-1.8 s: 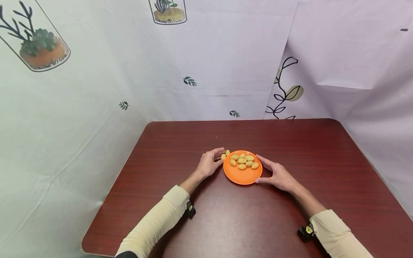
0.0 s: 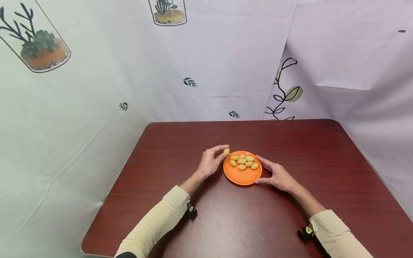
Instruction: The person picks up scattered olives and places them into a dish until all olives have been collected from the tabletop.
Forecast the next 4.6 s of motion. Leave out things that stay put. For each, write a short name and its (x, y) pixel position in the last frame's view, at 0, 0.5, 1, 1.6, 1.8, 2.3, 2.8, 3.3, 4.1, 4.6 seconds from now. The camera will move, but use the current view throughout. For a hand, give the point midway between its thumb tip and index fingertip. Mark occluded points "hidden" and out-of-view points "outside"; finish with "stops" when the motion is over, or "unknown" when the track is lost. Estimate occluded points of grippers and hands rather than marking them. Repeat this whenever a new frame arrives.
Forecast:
yellow-green olive: (226, 151) (231, 154) (238, 160) (244, 166) (246, 167) (247, 169) (247, 169) (252, 171) stops
left hand: (225, 151) (231, 154) (239, 161) (245, 167) (247, 168) (249, 171) (249, 169) (247, 170) (241, 164) (227, 146)

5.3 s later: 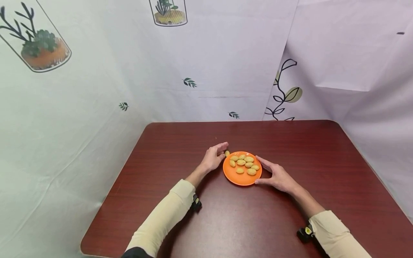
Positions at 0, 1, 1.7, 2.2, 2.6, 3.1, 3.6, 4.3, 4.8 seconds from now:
yellow-green olive: (227, 153) (226, 154) (224, 155) (223, 153) (222, 153) (224, 154) (231, 161) (238, 173) (240, 175)
left hand: (224, 149) (226, 153) (225, 155) (222, 153) (221, 152) (223, 154) (228, 160) (237, 175) (239, 176)

